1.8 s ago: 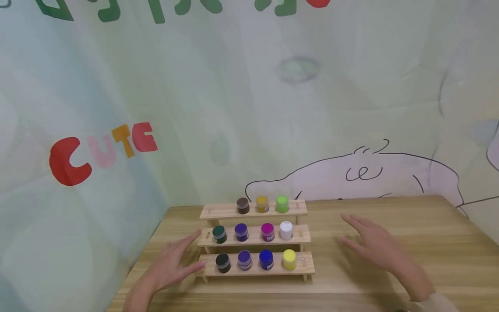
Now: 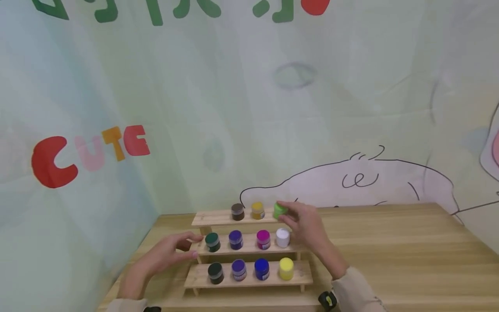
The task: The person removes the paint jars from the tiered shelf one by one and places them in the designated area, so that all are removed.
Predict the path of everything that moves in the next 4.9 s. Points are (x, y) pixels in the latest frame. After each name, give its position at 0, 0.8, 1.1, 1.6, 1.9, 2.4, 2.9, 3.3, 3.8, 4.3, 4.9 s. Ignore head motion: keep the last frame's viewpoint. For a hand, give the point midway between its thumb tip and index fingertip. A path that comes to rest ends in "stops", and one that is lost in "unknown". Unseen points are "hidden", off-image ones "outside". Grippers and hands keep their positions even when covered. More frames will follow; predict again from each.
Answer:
light green paint jar: (280, 211) (294, 208) (304, 205) (316, 211) (320, 220) (322, 233) stops
right hand: (268, 209) (283, 205) (294, 203) (304, 209) (309, 219) (311, 232) (310, 230) (305, 221) (289, 205) (264, 204) (248, 205)

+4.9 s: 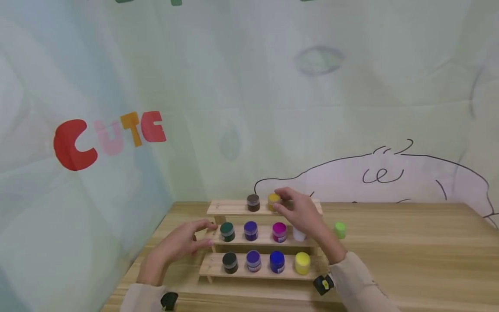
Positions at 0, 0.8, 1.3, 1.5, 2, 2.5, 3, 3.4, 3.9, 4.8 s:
ochre paint jar: (274, 202) (299, 201) (311, 204) (317, 205) (329, 206) (340, 207) (352, 214) (356, 218) (358, 223) (359, 230)
right hand: (264, 198) (290, 198) (301, 202) (306, 203) (318, 201) (326, 204) (338, 212) (342, 216) (344, 221) (348, 222)

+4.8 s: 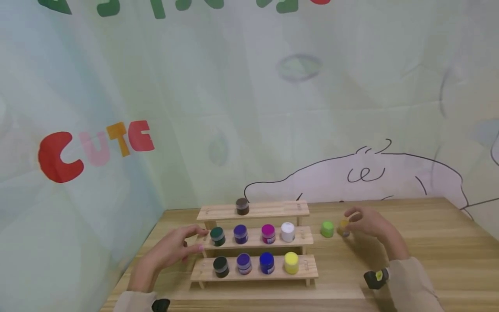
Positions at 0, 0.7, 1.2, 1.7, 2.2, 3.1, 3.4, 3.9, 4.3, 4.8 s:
brown paint jar: (242, 206) (242, 206) (242, 206) (242, 206) (242, 206) (248, 209) (258, 207) (280, 206) (298, 206) (315, 204)
right hand: (335, 221) (318, 208) (297, 205) (269, 200) (239, 199) (234, 206) (247, 203) (269, 201) (286, 201) (303, 198)

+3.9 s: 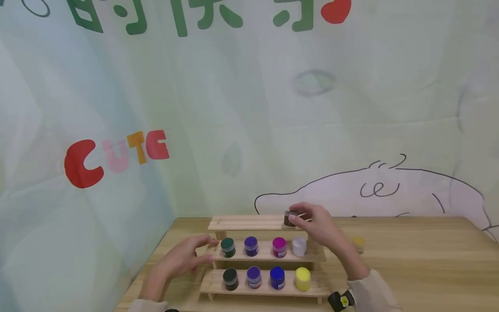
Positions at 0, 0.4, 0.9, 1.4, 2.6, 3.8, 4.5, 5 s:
brown paint jar: (291, 218) (309, 219) (327, 218) (344, 215) (371, 228) (375, 244) stops
right hand: (280, 212) (297, 213) (314, 210) (330, 209) (355, 223) (359, 237) (346, 219) (324, 215)

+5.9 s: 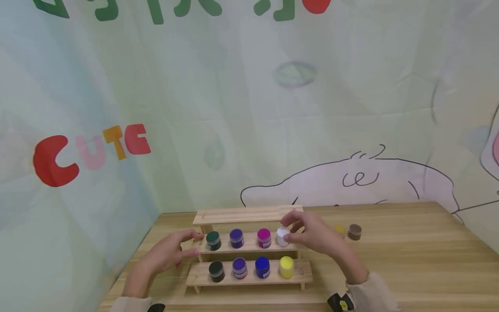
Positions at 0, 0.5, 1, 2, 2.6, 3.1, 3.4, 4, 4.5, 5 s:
white paint jar: (283, 237) (283, 236) (287, 237) (323, 232) (325, 243) (327, 248) (328, 252) stops
right hand: (273, 230) (271, 234) (275, 235) (308, 230) (314, 242) (315, 247) (316, 250) (308, 234) (275, 223) (253, 233)

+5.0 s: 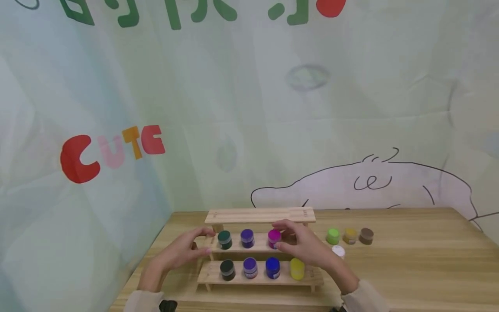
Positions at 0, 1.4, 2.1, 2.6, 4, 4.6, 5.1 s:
magenta paint jar: (274, 238) (296, 239) (314, 236) (328, 237) (353, 250) (355, 255) (354, 255)
right hand: (263, 233) (284, 236) (301, 234) (315, 236) (341, 249) (343, 252) (336, 240)

